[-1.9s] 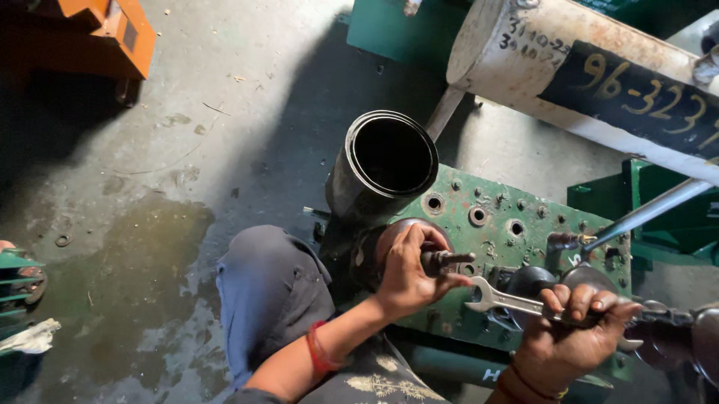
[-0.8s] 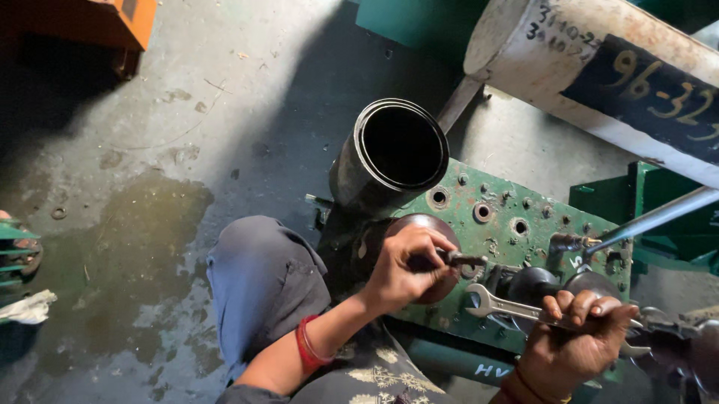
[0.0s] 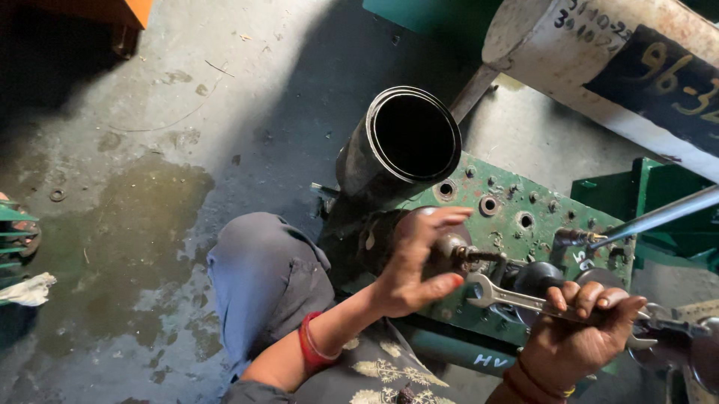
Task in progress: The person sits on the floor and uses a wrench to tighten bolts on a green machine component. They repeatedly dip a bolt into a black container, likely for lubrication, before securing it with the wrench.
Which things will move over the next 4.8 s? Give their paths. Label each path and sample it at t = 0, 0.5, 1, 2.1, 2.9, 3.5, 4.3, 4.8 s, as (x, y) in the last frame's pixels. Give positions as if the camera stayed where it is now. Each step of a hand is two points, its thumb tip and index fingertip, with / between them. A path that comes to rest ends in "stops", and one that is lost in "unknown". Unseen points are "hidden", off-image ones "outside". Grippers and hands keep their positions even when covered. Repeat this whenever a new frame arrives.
silver open-ended wrench: (557, 309) (565, 332) (563, 315) (551, 309) (535, 301) (533, 301) (545, 290) (532, 267)
left hand: (446, 283)/(449, 244) (437, 257)/(451, 250) (463, 268)/(485, 242) (473, 272)/(478, 245) (484, 264)/(462, 240) (471, 269)/(464, 232) (462, 267)/(470, 243) (462, 263)/(464, 253)
right hand: (643, 313)/(599, 321) (655, 339)/(607, 342) (646, 316)/(599, 320) (631, 302)/(582, 308) (616, 294)/(569, 304) (613, 293)/(572, 295) (632, 298)/(582, 298) (615, 266)/(566, 273)

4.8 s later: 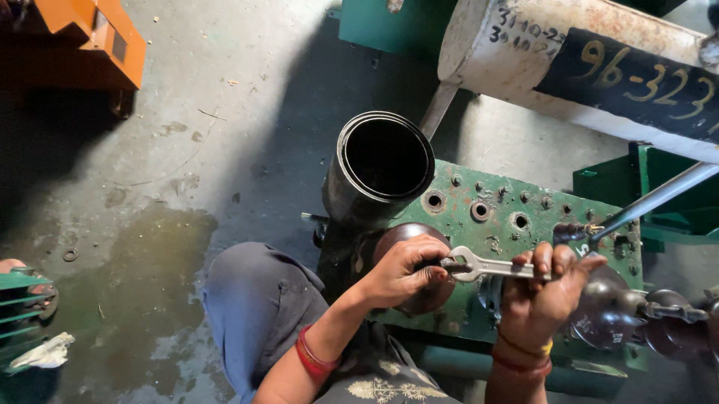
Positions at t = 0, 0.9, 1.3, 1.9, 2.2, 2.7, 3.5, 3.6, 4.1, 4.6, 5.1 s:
silver open-ended wrench: (524, 270) (446, 196) (413, 328) (516, 272) (517, 252) (523, 274) (350, 232) (393, 281) (506, 300) (518, 236) (516, 280)
small metal hex nut: (448, 265) (451, 261) (444, 263) (447, 251) (451, 243) (463, 250) (449, 262) (446, 264) (452, 260) (462, 244) (462, 254)
left hand: (447, 277)/(450, 266) (445, 279)/(454, 258) (437, 274)/(445, 257) (433, 267)/(447, 247) (444, 267)/(454, 250) (455, 277)/(449, 263) (449, 273)/(454, 261) (447, 275)/(452, 255) (440, 280)/(448, 254) (454, 267)/(452, 250) (453, 268)/(453, 259)
right hand: (605, 259)/(557, 273) (421, 144)/(421, 139) outside/(355, 395) (554, 312)/(551, 307) (550, 255)/(542, 249) (544, 280)/(540, 271) (338, 244)/(329, 208) (357, 323)/(329, 293) (561, 355)/(566, 341) (555, 215)/(554, 213) (551, 286)/(557, 277)

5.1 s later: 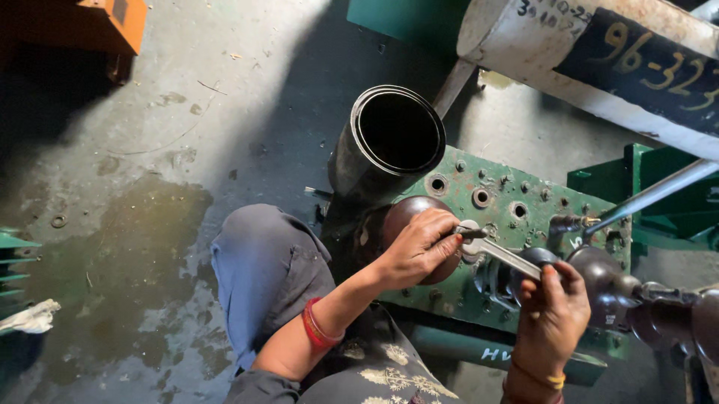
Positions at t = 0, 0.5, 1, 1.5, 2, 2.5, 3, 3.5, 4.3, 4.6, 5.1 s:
silver open-ended wrench: (517, 261) (457, 172) (485, 277) (547, 233) (554, 285) (548, 293) (539, 288) (518, 276) hidden hidden hidden
small metal hex nut: (465, 235) (459, 231) (460, 234) (455, 222) (453, 225) (450, 227) (452, 227) (448, 231) (450, 233) (453, 232) (454, 238)
left hand: (460, 243)/(460, 235) (451, 251)/(458, 234) (454, 256)/(456, 229) (451, 232)/(466, 219) (456, 241)/(458, 220) (454, 240)/(453, 219) (466, 250)/(460, 218) (458, 244)/(452, 222) (455, 238)/(454, 223) (453, 245)/(461, 231) (461, 254)/(443, 213)
right hand: (551, 268)/(557, 260) (443, 137)/(441, 105) (473, 350)/(463, 325) (638, 220)/(587, 228) (640, 253)/(593, 278) (628, 262)/(589, 286) (613, 254)/(579, 278) (583, 236)/(555, 252) (453, 190)/(425, 190) (463, 193)/(432, 180) (480, 219)/(484, 201)

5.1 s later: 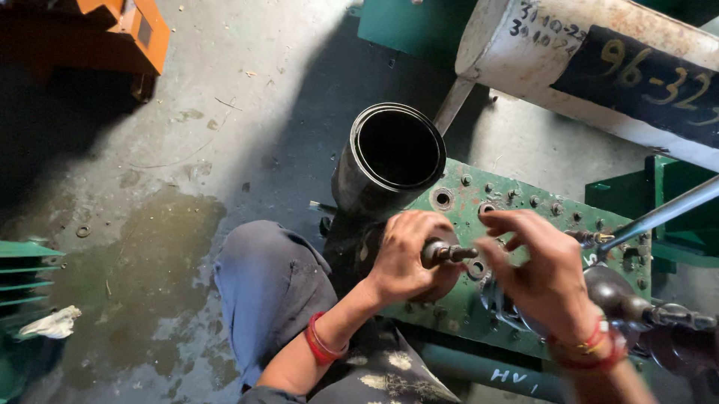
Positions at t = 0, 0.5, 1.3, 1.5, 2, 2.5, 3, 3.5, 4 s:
right hand: (479, 236)/(483, 217) (460, 277)/(459, 245) (472, 269)/(471, 253) (460, 276)/(462, 245) (458, 277)/(479, 257) (470, 280)/(453, 262) (454, 268)/(460, 256) (460, 258)/(474, 251) (456, 271)/(463, 251)

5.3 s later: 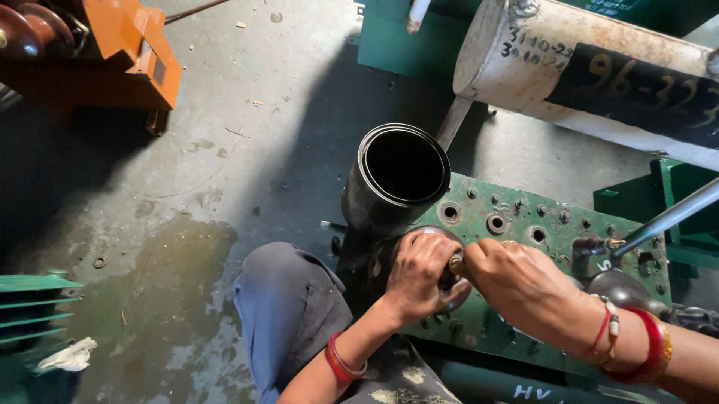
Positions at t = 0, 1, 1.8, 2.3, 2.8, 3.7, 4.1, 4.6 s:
silver open-ended wrench: hidden hidden hidden hidden hidden hidden (457, 280) (477, 318)
small metal hex nut: (461, 264) (460, 263) (461, 263) (463, 262) (457, 263) (446, 267) (439, 263) (435, 261)
left hand: (468, 283)/(458, 248) (468, 284)/(458, 244) (467, 286)/(459, 246) (464, 285)/(457, 248) (470, 299)/(472, 247) (447, 273)/(451, 277) (456, 268)/(448, 252) (438, 263)/(440, 267)
right hand: (469, 276)/(482, 264) (476, 279)/(467, 258) (474, 280)/(468, 258) (470, 277)/(477, 256) (489, 283)/(453, 249) (424, 272)/(444, 263) (448, 279)/(437, 281) (500, 330)/(479, 341)

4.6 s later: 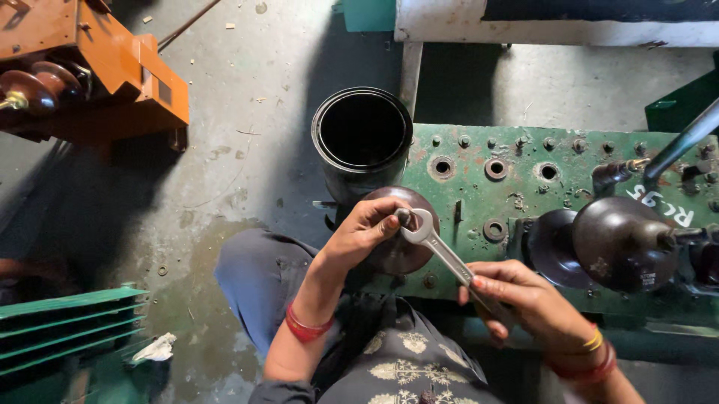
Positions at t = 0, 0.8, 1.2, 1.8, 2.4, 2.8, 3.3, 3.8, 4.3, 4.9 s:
silver open-ended wrench: (458, 269) (488, 256) (544, 178) (485, 243) (482, 199) (360, 168) (463, 273) (519, 203) (480, 172) (367, 251)
small metal hex nut: (402, 218) (401, 224) (401, 224) (406, 223) (417, 219) (413, 213) (413, 217) (421, 216) (449, 217) (411, 219)
left hand: (400, 220)/(412, 224) (397, 230)/(409, 233) (392, 231)/(408, 238) (403, 232)/(419, 225) (410, 228)/(428, 221) (423, 236)/(432, 222) (415, 257)/(433, 214) (414, 224)/(431, 224) (426, 227)/(441, 226) (431, 245)/(440, 226)
right hand: (482, 278)/(464, 293) (498, 259)/(493, 281) (535, 200)/(517, 210) (470, 227)/(474, 233) (458, 189)/(466, 196) (298, 172)/(301, 146) (506, 400)/(510, 366) (638, 164)/(587, 181) (527, 98)/(503, 114) (342, 321)/(294, 295)

